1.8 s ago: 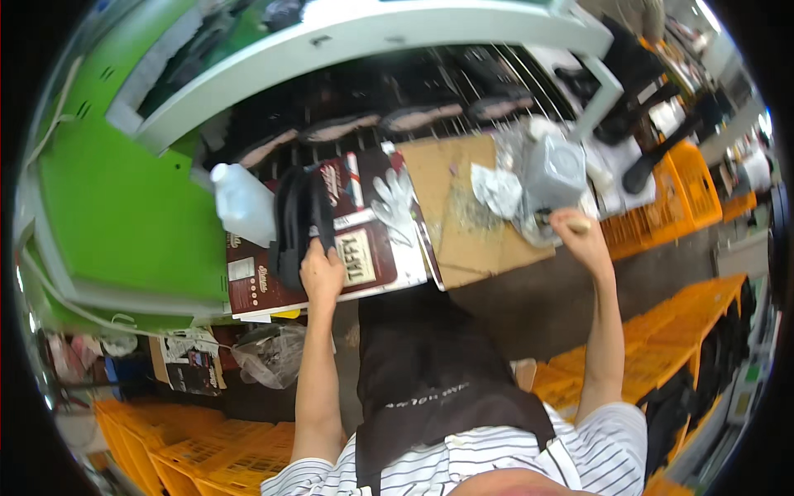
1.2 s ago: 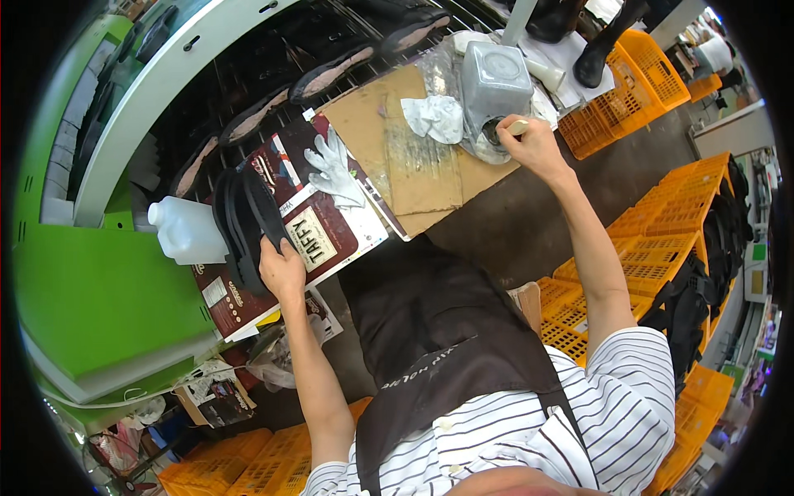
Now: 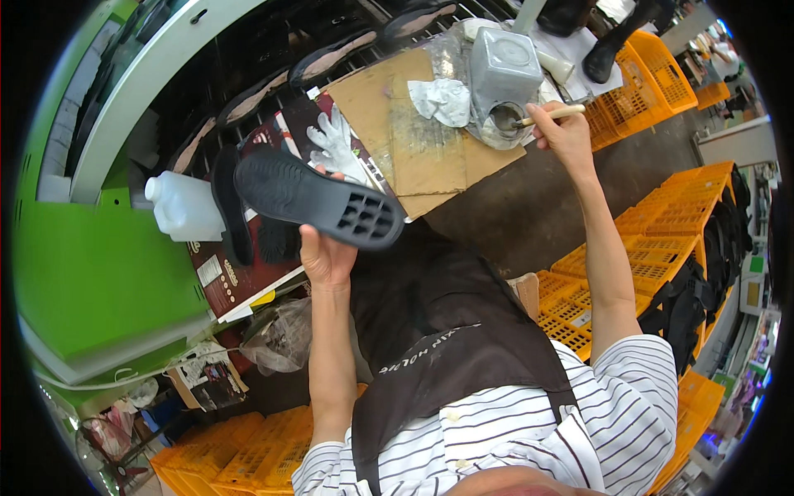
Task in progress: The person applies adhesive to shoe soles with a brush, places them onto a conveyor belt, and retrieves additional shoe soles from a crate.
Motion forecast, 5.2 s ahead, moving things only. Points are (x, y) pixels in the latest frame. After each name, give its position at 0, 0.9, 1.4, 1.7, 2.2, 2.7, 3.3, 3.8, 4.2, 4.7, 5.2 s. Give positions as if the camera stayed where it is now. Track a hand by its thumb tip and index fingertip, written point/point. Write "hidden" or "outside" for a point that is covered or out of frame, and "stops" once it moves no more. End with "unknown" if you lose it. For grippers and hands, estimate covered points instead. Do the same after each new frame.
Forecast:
white-handled glue brush: (543, 117) (572, 141) (552, 138) (547, 143) (553, 142) (554, 144) (509, 140) (403, 182) (369, 222) (388, 188) (394, 160)
black rubber shoe sole: (318, 201) (299, 185) (319, 192) (330, 192) (344, 194) (339, 202) (323, 185) (344, 201) (356, 194) (382, 214) (361, 238)
left hand: (304, 227)/(317, 171) (353, 177)/(296, 135) (365, 188)/(315, 154) (372, 195)/(345, 164) (387, 200)/(365, 166) (382, 210)/(334, 173) (377, 176)/(309, 136) (409, 189)/(331, 150) (358, 172)/(360, 148) (428, 267)/(417, 219) (317, 251)/(393, 234)
right hand: (530, 106)/(533, 121) (549, 123)/(545, 124) (547, 125)/(543, 127) (538, 133)/(536, 134) (543, 130)/(539, 135) (544, 135)/(541, 135) (519, 142)/(506, 129) (397, 188)/(391, 175) (358, 227)/(351, 213) (377, 197)/(372, 183) (380, 163)/(374, 152)

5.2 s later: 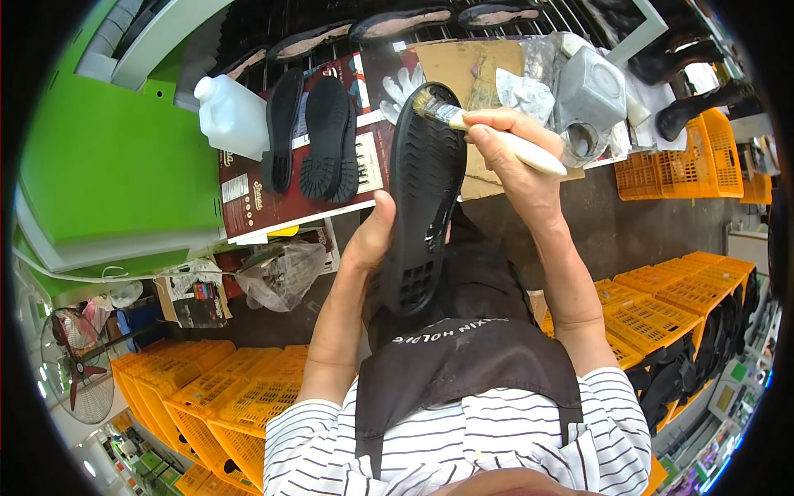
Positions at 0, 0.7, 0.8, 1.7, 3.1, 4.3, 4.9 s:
white-handled glue brush: (486, 133) (430, 217) (432, 221) (419, 248) (493, 170) (491, 158) (472, 169)
black rubber shoe sole: (423, 198) (389, 188) (387, 188) (399, 217) (384, 217) (407, 213) (406, 222)
left hand: (379, 196)/(451, 205) (334, 143)/(401, 132) (334, 141)/(399, 128) (393, 162)/(424, 178) (356, 158)/(420, 182) (362, 173)/(430, 196) (366, 175)/(432, 189)
right hand: (473, 130)/(468, 118) (423, 228)/(413, 212) (420, 233)/(412, 217) (424, 273)/(406, 249) (494, 192)/(474, 179) (472, 177)/(471, 168) (461, 181)/(456, 169)

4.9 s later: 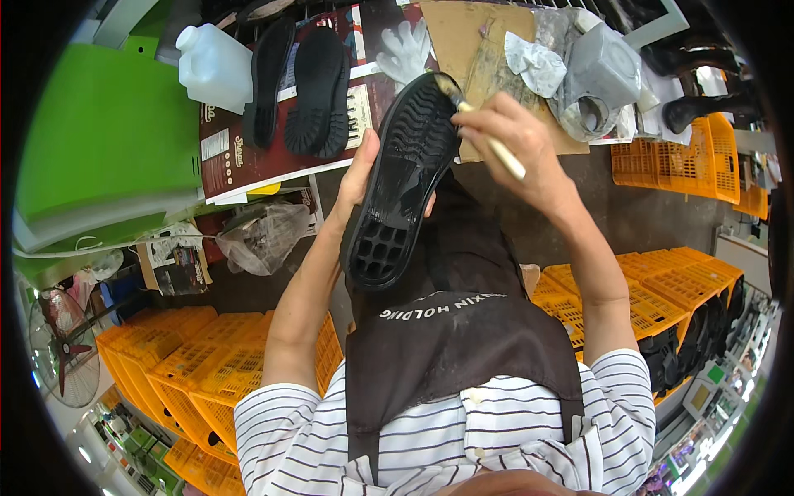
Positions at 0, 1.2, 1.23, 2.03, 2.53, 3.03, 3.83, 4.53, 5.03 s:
white-handled glue brush: (479, 126) (450, 200) (454, 179) (530, 129) (570, 137) (590, 154) (573, 150) (603, 121) (634, 143)
black rubber shoe sole: (401, 180) (374, 149) (376, 150) (369, 136) (401, 82) hidden hidden hidden hidden
black rubber shoe sole: (315, 91) (315, 91) (315, 91) (315, 91) (315, 91) (315, 91) (321, 76) (308, 69) (378, 99)
left hand: (358, 126)/(432, 146) (329, 101)/(399, 108) (329, 99)/(396, 102) (321, 105)/(387, 106) (341, 75)/(424, 77) unknown
right hand: (466, 138)/(462, 125) (436, 195)/(424, 184) (439, 183)/(429, 172) (537, 121)/(520, 120) (582, 132)/(567, 128) (603, 150)/(591, 145) (574, 145)/(567, 133) (595, 115)/(595, 114) (630, 127)/(624, 127)

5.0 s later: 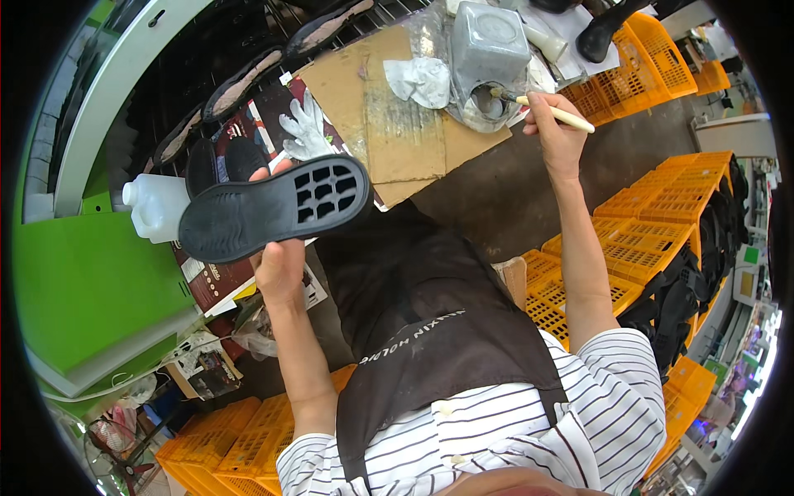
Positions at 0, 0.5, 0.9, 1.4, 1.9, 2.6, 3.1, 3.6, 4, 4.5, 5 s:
white-handled glue brush: (541, 108) (532, 121) (539, 146) (437, 184) (379, 247) (395, 157) (382, 190) (365, 263) (365, 303) (350, 292) (342, 282)
black rubber shoe sole: (275, 208) (302, 193) (307, 189) (343, 199) (365, 200) (373, 227) (343, 238) (329, 227) (336, 232) (341, 272) (357, 275)
left hand: (272, 244)/(262, 167) (322, 212)/(300, 155) (349, 200)/(303, 146) (409, 198)/(343, 140) (387, 199)/(378, 150) (370, 267)/(407, 232) (271, 223)/(365, 208) (263, 195)/(331, 172) (287, 188)/(342, 182) (357, 240)/(375, 242) (384, 286)/(386, 267)
right hand: (528, 95)/(524, 98) (518, 111)/(517, 114) (539, 138)/(532, 132) (435, 187)/(427, 171) (366, 254)/(361, 235) (381, 157)/(372, 146) (369, 196)/(359, 183) (361, 270)/(344, 261) (362, 311)/(342, 301) (356, 307)/(336, 293) (358, 297)/(340, 301)

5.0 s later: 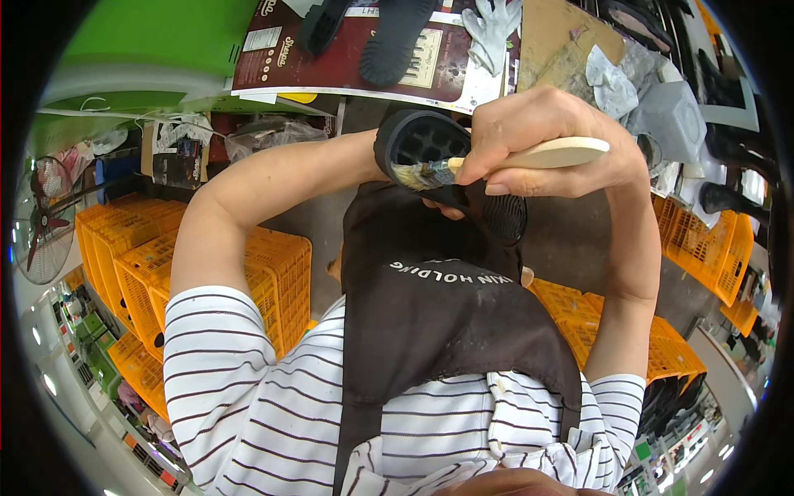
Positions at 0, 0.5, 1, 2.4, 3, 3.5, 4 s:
white-handled glue brush: (496, 162) (566, 172) (539, 154) (550, 121) (464, 218) (502, 128) (558, 109)
black rubber shoe sole: (449, 167) (441, 140) (452, 144) (451, 134) (440, 102) (437, 112) (442, 128)
left hand: (473, 198)/(484, 185) (465, 77)/(490, 141) (436, 64)/(504, 136) (420, 67)/(488, 115) (409, 47)/(468, 105) (406, 53)/(468, 95) (429, 59)/(486, 117)
right hand: (496, 189)/(473, 176) (566, 188)/(551, 172) (537, 172)/(529, 151) (536, 129)/(536, 110) (462, 225)/(453, 211) (507, 147)/(497, 126) (550, 117)/(541, 101)

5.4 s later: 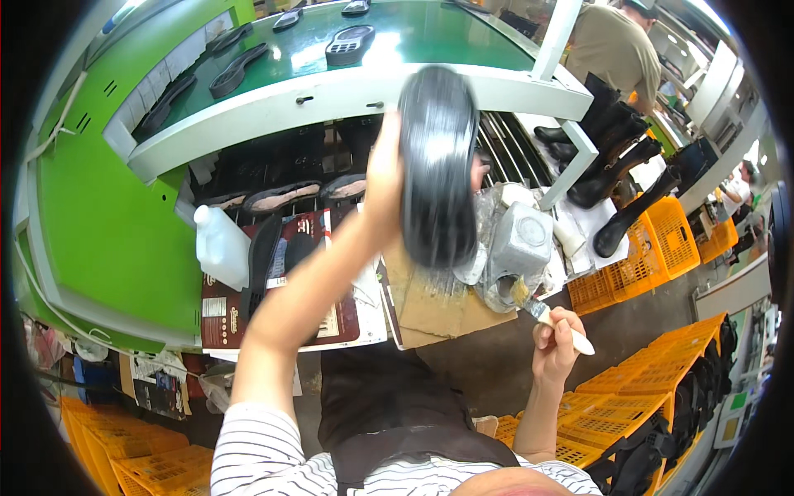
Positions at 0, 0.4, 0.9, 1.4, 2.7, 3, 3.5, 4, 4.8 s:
white-handled glue brush: (551, 320) (515, 321) (493, 335) (540, 297) (537, 303) (529, 322) (434, 351) (406, 362) (414, 318)
black rubber shoe sole: (261, 263) (261, 263) (261, 265) (242, 253) (334, 301) (340, 312) (379, 339) (382, 345) (374, 352)
left hand: (394, 105)/(469, 125) (422, 143)/(415, 123) (256, 300)/(240, 288) (242, 285)/(239, 280) (332, 328)/(350, 283) (385, 338)/(357, 281) (415, 347)/(398, 300) (427, 370)/(423, 358) (330, 333)/(397, 352)
right hand: (560, 321)/(550, 315) (515, 318)/(506, 313) (489, 328)/(481, 323) (533, 295)/(531, 290) (533, 293)/(530, 301) (548, 320)/(532, 313) (435, 344)/(424, 338) (398, 356)/(390, 350) (406, 316)/(400, 314)

